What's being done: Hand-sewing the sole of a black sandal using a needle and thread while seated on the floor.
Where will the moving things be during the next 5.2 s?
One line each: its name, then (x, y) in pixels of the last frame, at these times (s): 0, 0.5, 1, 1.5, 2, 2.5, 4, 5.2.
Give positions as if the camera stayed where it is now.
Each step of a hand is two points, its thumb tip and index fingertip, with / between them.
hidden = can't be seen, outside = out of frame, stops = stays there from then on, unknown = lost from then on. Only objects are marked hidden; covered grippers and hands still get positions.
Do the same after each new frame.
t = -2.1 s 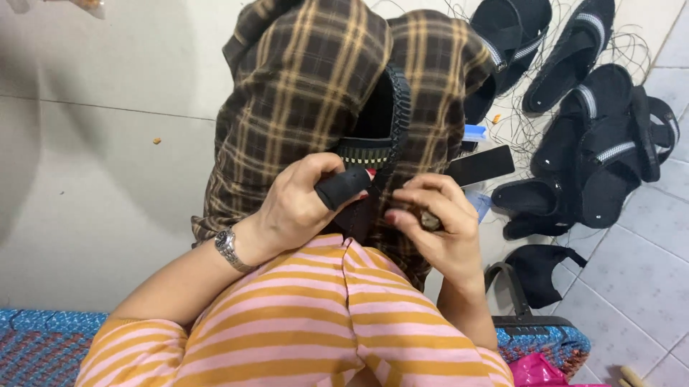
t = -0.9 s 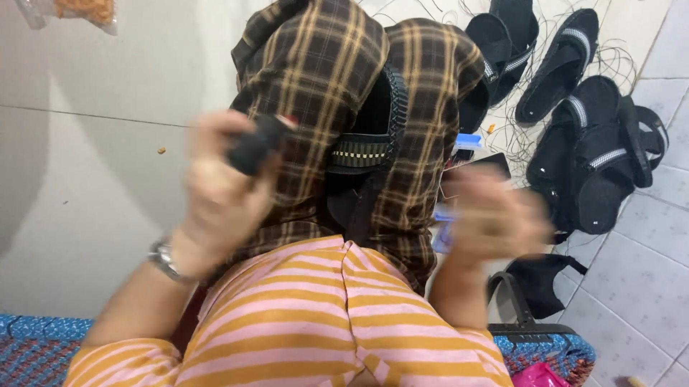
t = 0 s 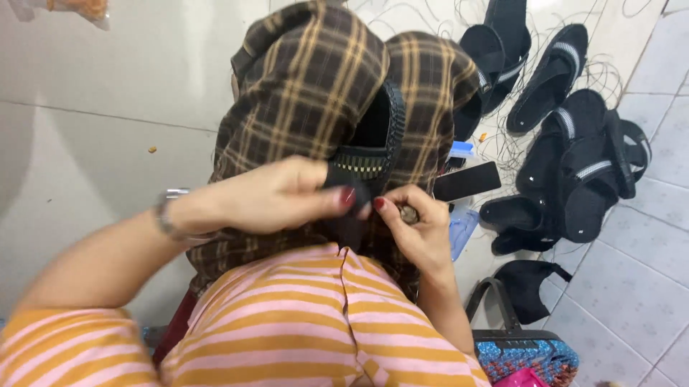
black sandal with olive studded strap: (369, 161) (372, 161) (366, 152) (371, 163) (364, 188) (349, 177) (365, 158) (374, 162)
wooden-handled sewing awl: (409, 214) (420, 269) (422, 197) (421, 216) (411, 206) (397, 199) (400, 192) (439, 238)
black sewing thread: (369, 204) (321, 166) (264, 121) (197, 69) (195, 70) (185, 88) (209, 74) (209, 63)
right hand: (377, 199)/(380, 206) (375, 257)/(374, 257) (412, 210)/(393, 176) (417, 230)/(395, 178) (407, 219)/(391, 187) (385, 199)/(383, 176) (394, 187)/(390, 179) (418, 240)/(420, 202)

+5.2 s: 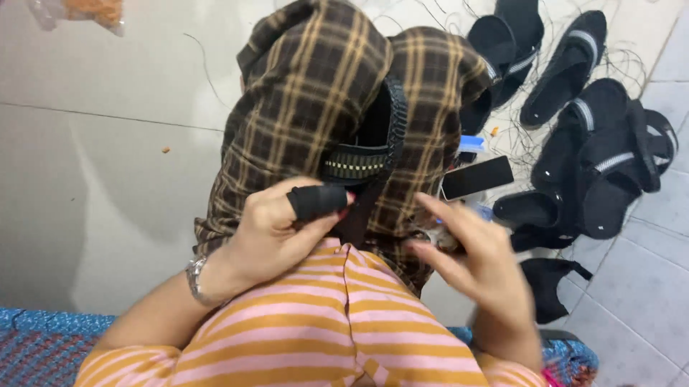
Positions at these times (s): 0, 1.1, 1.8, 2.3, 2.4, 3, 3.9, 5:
black sandal with olive studded strap: (368, 163) (369, 148) (362, 170) (362, 170) (362, 170) (362, 170) (349, 160) (362, 160)
wooden-handled sewing awl: (441, 239) (468, 203) (468, 214) (646, 243) (612, 213) (420, 198) (368, 188) (423, 196)
black sewing thread: (207, 73) (199, 83) (404, 172) (506, 226) (465, 203) (364, 181) hidden (190, 180)
left hand: (338, 213)/(345, 200) (374, 188)/(357, 177) (265, 165)/(256, 161) (287, 187)/(305, 163) (296, 200)/(301, 185) (338, 98)/(366, 103) (327, 205)/(317, 211) (140, 156)/(125, 151)
right hand: (420, 241)/(421, 203) (429, 209)/(430, 209) (494, 179)/(503, 179) (671, 204)/outside (583, 188)/(593, 177) (388, 173)/(388, 184) (357, 177)/(383, 116) (420, 212)/(400, 180)

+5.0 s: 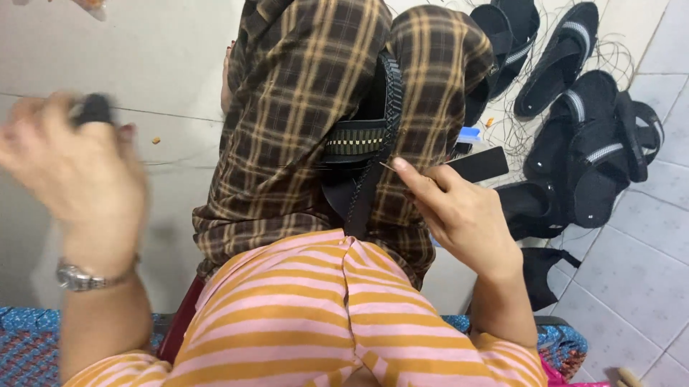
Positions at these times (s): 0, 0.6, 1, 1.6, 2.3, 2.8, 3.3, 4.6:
wooden-handled sewing awl: (424, 181) (421, 180) (416, 189) (402, 176) (429, 194) (429, 194) (429, 194) (408, 175)
black sewing thread: (183, 163) (199, 99) (201, 94) (198, 96) (209, 99) (336, 187) (326, 251) (342, 256)
left hand: (132, 132)/(116, 126) (350, 199)/(335, 192) (367, 192)/(348, 194) (364, 194)/(338, 188) (332, 215)/(333, 199) (317, 188)/(322, 175) (286, 190)/(292, 178) (351, 186)/(349, 180)
right hand: (421, 196)/(403, 162) (419, 196)/(390, 156) (416, 209)/(397, 152) (392, 175)/(373, 162) (367, 191)/(351, 168) (370, 207)/(364, 170) (388, 276)/(374, 244) (403, 171)/(396, 167)

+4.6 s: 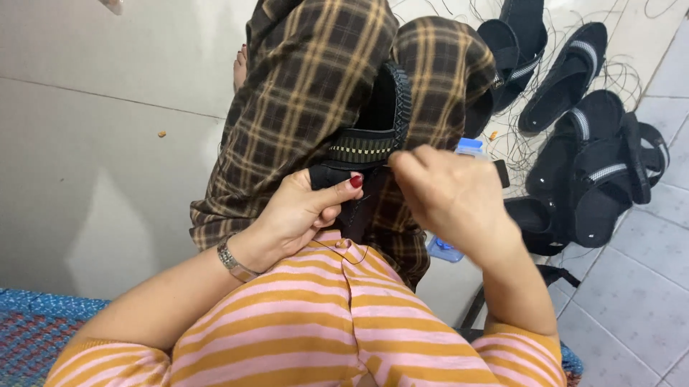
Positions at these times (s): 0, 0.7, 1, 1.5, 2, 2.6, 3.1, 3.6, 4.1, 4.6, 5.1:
black sandal with olive studded strap: (371, 148) (381, 139) (385, 139) (379, 142) stops
wooden-handled sewing awl: (415, 177) (447, 198) (447, 198) (473, 190) (433, 205) (439, 201) (451, 186) (463, 171) (469, 173) (469, 142) (455, 192)
black sewing thread: (344, 256) (347, 254) (349, 253) (346, 249) (365, 237) (363, 164) (284, 146) (399, 177) (389, 179) (277, 167) (192, 157)
left hand: (357, 186)/(355, 180) (380, 165)/(357, 162) (389, 161)/(358, 165) (338, 167)/(339, 150) (367, 191)/(364, 164) (321, 155)/(310, 107) (222, 134)/(212, 108) (328, 241)/(359, 206) (346, 185)/(350, 120) (326, 209)/(297, 218) (154, 152)/(171, 142)
right hand: (410, 173)/(402, 168) (406, 197)/(412, 191) (411, 199)/(410, 200) (441, 186)/(444, 185) (411, 205)/(400, 196) (424, 168)/(424, 162) (669, 154)/outside (440, 140)/(443, 147) (432, 166)/(424, 172) (442, 120)/(435, 127) (440, 215)/(435, 176)

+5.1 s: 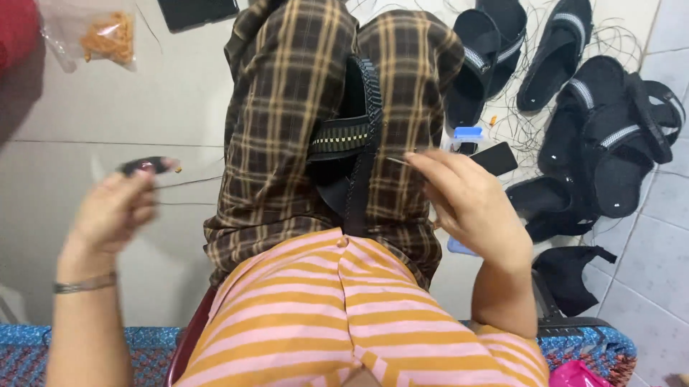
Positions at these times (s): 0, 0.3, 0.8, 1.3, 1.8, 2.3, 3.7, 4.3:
wooden-handled sewing awl: (427, 174) (411, 167) (407, 166) (392, 160) (418, 170) (418, 170) hidden (427, 174)
black sewing thread: (192, 183) (269, 183) (249, 182) (290, 191) (330, 199) (321, 194) (335, 236) (344, 232)
left hand: (154, 181)/(169, 170) (232, 182)/(221, 155) (359, 194)/(338, 195) (359, 193)/(340, 188) (321, 180)/(297, 188) (300, 180)/(285, 182) (337, 174)/(335, 172) (346, 180)/(336, 163)
right hand: (418, 200)/(403, 161) (406, 179)/(378, 147) (409, 188)/(382, 143) (390, 165)/(367, 150) (358, 226)/(348, 206) (344, 217)/(327, 197) (390, 161)/(373, 145) (390, 186)/(393, 178)

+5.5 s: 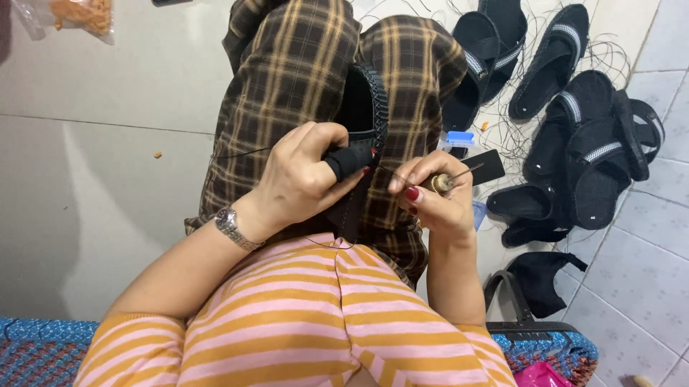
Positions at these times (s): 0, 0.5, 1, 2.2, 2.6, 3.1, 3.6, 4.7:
wooden-handled sewing awl: (441, 183) (524, 195) (420, 213) (377, 202) (459, 201) (464, 204) (407, 211) hidden
black sewing thread: (332, 245) (427, 179) (333, 245) (335, 172) (389, 183) (394, 185) (313, 165) (122, 119)
left hand: (364, 162)/(346, 159) (369, 186)/(353, 164) (290, 170)/(290, 145) (296, 209)/(304, 155) (244, 150)/(223, 104) (249, 148)/(236, 112) (237, 134)/(233, 110) unknown
right hand: (410, 190)/(416, 184) (483, 196)/(484, 186) (402, 215)/(391, 212) (350, 183)/(350, 167) (426, 195)/(420, 191) (429, 193)/(426, 191) (400, 207)/(388, 196) (605, 113)/(585, 100)

